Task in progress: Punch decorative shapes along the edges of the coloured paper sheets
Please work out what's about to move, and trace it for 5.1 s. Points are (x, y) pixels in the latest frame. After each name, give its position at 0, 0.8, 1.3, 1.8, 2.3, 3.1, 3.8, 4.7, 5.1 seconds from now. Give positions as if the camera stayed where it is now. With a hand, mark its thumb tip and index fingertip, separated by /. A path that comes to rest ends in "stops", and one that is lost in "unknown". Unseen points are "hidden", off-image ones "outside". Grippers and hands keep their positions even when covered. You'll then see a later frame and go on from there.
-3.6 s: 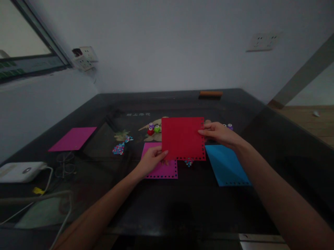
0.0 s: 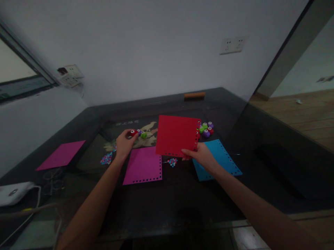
red paper sheet: (177, 136) (183, 130) (184, 129) (185, 128) (184, 128) (184, 129) (182, 130) (179, 134) (179, 134)
small red craft punch: (132, 133) (160, 150) (160, 152) (164, 155) (169, 161) (164, 157) (163, 155) (160, 154) (160, 154)
left hand: (138, 134)/(135, 132) (160, 150)/(163, 145) (163, 153)/(163, 148) (168, 156)/(167, 151) (174, 167)/(172, 157) (168, 158)/(166, 153) (167, 156)/(165, 151) (162, 152)/(163, 151) (162, 152)/(163, 151)

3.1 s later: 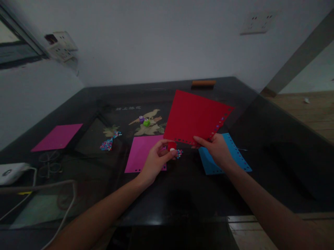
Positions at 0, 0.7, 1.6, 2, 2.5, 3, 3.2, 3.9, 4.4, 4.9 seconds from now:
red paper sheet: (196, 119) (193, 120) (190, 124) stops
left hand: (177, 150)/(174, 143) (176, 147)/(173, 141) (170, 143)/(171, 142) stops
right hand: (193, 137)/(193, 136) (192, 138)/(192, 139) (191, 141)/(191, 143) (190, 141)/(191, 143) (190, 141)/(191, 144) stops

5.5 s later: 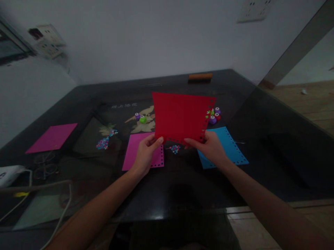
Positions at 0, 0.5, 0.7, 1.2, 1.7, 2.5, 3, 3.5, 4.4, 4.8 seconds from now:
red paper sheet: (182, 118) (189, 121) (191, 124) stops
small red craft punch: (161, 139) (167, 140) (168, 141) stops
left hand: (164, 138)/(166, 133) (170, 140)/(172, 134) (172, 142)/(174, 136) (172, 142)/(175, 136) (173, 142)/(175, 137) stops
right hand: (184, 139)/(186, 140) (177, 141)/(175, 134) (177, 140)/(177, 132) (178, 140)/(179, 131) (178, 139)/(178, 131) (178, 140)/(178, 130) (177, 141)/(178, 130) (179, 140)/(181, 129) (179, 141)/(178, 132) (178, 142)/(177, 134)

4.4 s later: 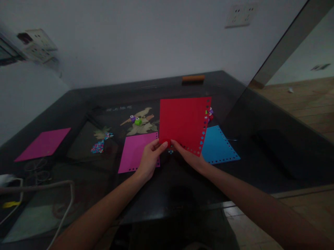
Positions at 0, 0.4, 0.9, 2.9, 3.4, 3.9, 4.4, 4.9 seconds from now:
red paper sheet: (184, 124) (184, 125) (185, 123) (196, 116) stops
small red craft punch: (165, 142) (165, 143) (167, 143) (169, 147) (170, 147) (171, 148) (161, 139) (165, 142)
left hand: (168, 143)/(170, 138) (168, 143)/(170, 139) (170, 145)/(171, 138) (168, 151)/(173, 140) (169, 151)/(175, 142) (170, 152)/(176, 143) (160, 138)/(163, 131) (163, 140)/(167, 135)
right hand: (173, 140)/(172, 132) (173, 141)/(172, 134) (175, 139)/(175, 129) (179, 135)/(179, 142) (179, 134)/(181, 142) unknown

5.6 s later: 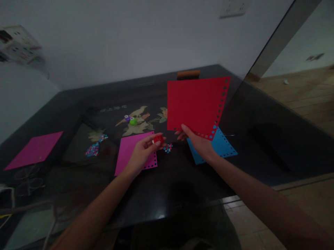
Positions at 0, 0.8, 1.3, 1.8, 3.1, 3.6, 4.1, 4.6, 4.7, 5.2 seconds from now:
red paper sheet: (196, 106) (246, 99) (270, 94) (278, 92) (203, 122) (203, 126) (204, 125) (205, 126) (205, 127) (213, 133)
small red craft punch: (158, 140) (162, 137) (178, 103) (178, 106) hidden (180, 106) stops
left hand: (160, 142)/(162, 134) (166, 141)/(166, 134) (180, 107)/(180, 102) (181, 107)/(180, 103) (184, 139)/(185, 141) (190, 148)/(190, 141) (190, 147)/(189, 142) (191, 148)/(191, 144) (192, 149)/(192, 146) (189, 146)/(194, 153)
right hand: (182, 124)/(178, 132) (223, 117)/(225, 116) (233, 114)/(231, 116) (235, 113)/(230, 117) (221, 122)/(219, 119) (216, 125)/(217, 124) (216, 124)/(218, 123) (217, 123)/(218, 124) (218, 123)/(219, 122) (227, 126)/(227, 119)

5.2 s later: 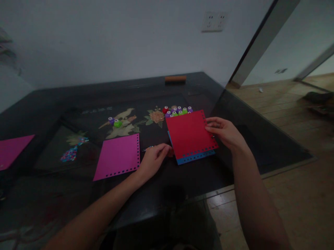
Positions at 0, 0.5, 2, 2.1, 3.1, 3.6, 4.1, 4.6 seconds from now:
red paper sheet: (190, 134) (191, 141) stops
left hand: (170, 147)/(175, 153) (170, 152)/(174, 146) (174, 158)/(175, 147) (174, 158)/(175, 147) (105, 137)/(108, 133) (113, 148)/(112, 136) (117, 152)/(115, 138) (116, 152)/(113, 139)
right hand: (205, 128)/(205, 121) (202, 135)/(203, 128) (203, 135)/(202, 133) (203, 135)/(202, 132) (205, 126)/(207, 122) (138, 140)/(140, 133) (133, 144)/(135, 135) (133, 143)/(133, 134)

